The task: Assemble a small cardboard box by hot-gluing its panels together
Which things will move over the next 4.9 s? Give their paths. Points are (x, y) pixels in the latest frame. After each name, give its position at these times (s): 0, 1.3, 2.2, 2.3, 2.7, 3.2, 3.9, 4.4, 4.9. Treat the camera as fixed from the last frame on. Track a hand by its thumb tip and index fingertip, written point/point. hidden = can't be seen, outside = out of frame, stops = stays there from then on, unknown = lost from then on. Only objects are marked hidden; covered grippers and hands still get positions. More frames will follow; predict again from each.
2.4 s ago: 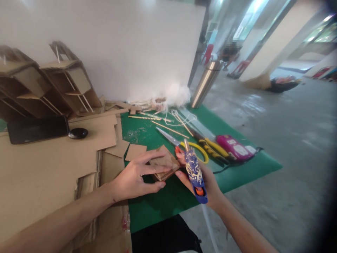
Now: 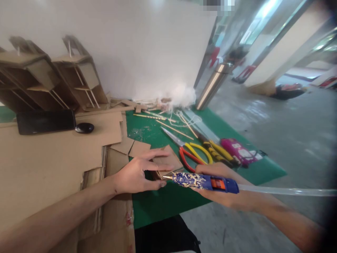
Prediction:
blue hot glue gun: (203, 183) (200, 182) (202, 181) (203, 181) (204, 180) (207, 179) (212, 176) (216, 176) (219, 174)
right hand: (193, 188)/(204, 191) (199, 187)/(204, 188) (202, 186)/(210, 187) (202, 185)/(212, 187) (204, 185)/(213, 186) (205, 182)/(216, 184) (210, 182)/(219, 188) (213, 181)/(211, 177) (218, 180)/(222, 184)

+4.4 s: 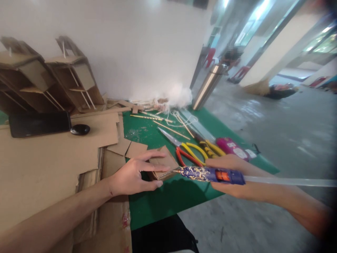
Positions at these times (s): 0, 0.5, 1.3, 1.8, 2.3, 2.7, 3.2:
blue hot glue gun: (211, 175) (214, 174) (217, 172) (218, 168) (226, 153) (246, 136) (222, 165)
left hand: (160, 183)/(170, 171) (160, 183)/(171, 171) (161, 182)/(170, 171) (160, 182)/(169, 171) (159, 181)/(169, 170) (159, 177)/(167, 159) (156, 177)/(164, 157)
right hand: (208, 180)/(207, 177) (213, 179)/(217, 183) (216, 179)/(210, 165) (215, 173)/(216, 176) (220, 155)/(218, 152) (226, 140)/(229, 145) (206, 175)/(208, 181)

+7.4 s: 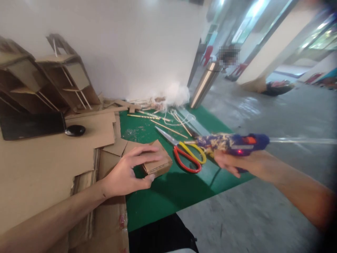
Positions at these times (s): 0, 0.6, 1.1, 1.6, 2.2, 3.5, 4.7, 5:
blue hot glue gun: (234, 144) (232, 121) (230, 113) (223, 121) (222, 117) stops
right hand: (214, 158)/(223, 168) (224, 126)/(224, 133) (223, 117)/(223, 117) (216, 121)/(216, 118) (219, 122)/(220, 121) (223, 121)/(224, 118) (193, 156)/(189, 156) (170, 164)/(173, 167)

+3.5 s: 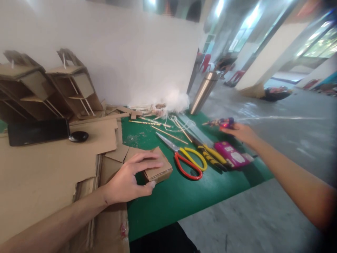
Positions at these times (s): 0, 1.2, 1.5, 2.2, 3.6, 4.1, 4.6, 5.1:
left hand: (151, 182)/(162, 166) (151, 181)/(163, 166) (151, 181)/(163, 166) (151, 181)/(162, 165) (152, 177)/(162, 160) (153, 178)/(163, 160) stops
right hand: (223, 127)/(224, 125) (194, 163)/(190, 163) (172, 171)/(174, 174) (183, 236)/(203, 248) (159, 173)/(154, 146) (159, 173)/(154, 146) (159, 173)/(154, 147) (160, 172)/(154, 150)

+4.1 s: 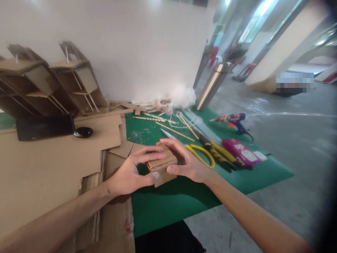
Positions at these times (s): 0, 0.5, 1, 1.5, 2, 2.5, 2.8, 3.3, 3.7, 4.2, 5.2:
small cardboard box: (162, 165) (162, 165) (162, 166) (162, 166) (155, 151) (151, 146) (154, 150) (156, 154) (160, 160) (160, 161) (157, 155)
left hand: (159, 175)/(170, 156) (161, 174)/(171, 156) (161, 174)/(170, 156) (161, 172)/(169, 156) (146, 143)/(149, 136) (143, 139)/(145, 132) (147, 144)/(148, 134) (150, 148)/(152, 139) (156, 156)/(159, 143) (157, 158)/(161, 145) (158, 169)/(158, 143)
right hand: (166, 170)/(159, 142) (166, 170)/(159, 143) (166, 169)/(160, 146) (166, 168)/(159, 145) (163, 168)/(164, 135) (152, 161)/(155, 156) (159, 157)/(160, 172) (190, 134)/(188, 145) (192, 130)/(196, 144) (170, 147)/(173, 153) (198, 130)/(187, 126)

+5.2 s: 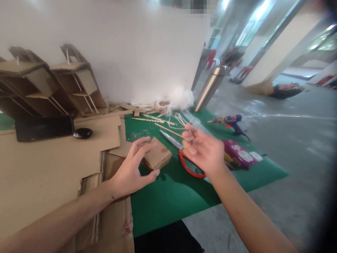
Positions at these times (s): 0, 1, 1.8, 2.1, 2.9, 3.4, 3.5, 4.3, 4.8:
left hand: (157, 169)/(157, 144) (166, 197)/(166, 157) (163, 172)/(163, 178) (154, 174)/(155, 179) (154, 175)/(156, 180) (159, 178)/(160, 179) (160, 180)/(163, 177) (158, 178)/(160, 183) (156, 174)/(157, 179)
right hand: (195, 131)/(185, 128) (202, 148)/(175, 156) (211, 165)/(170, 165) (221, 159)/(181, 158) (190, 167)/(177, 168) (160, 183)/(157, 196) (158, 187)/(155, 198) (155, 194)/(157, 195) (168, 182)/(167, 186)

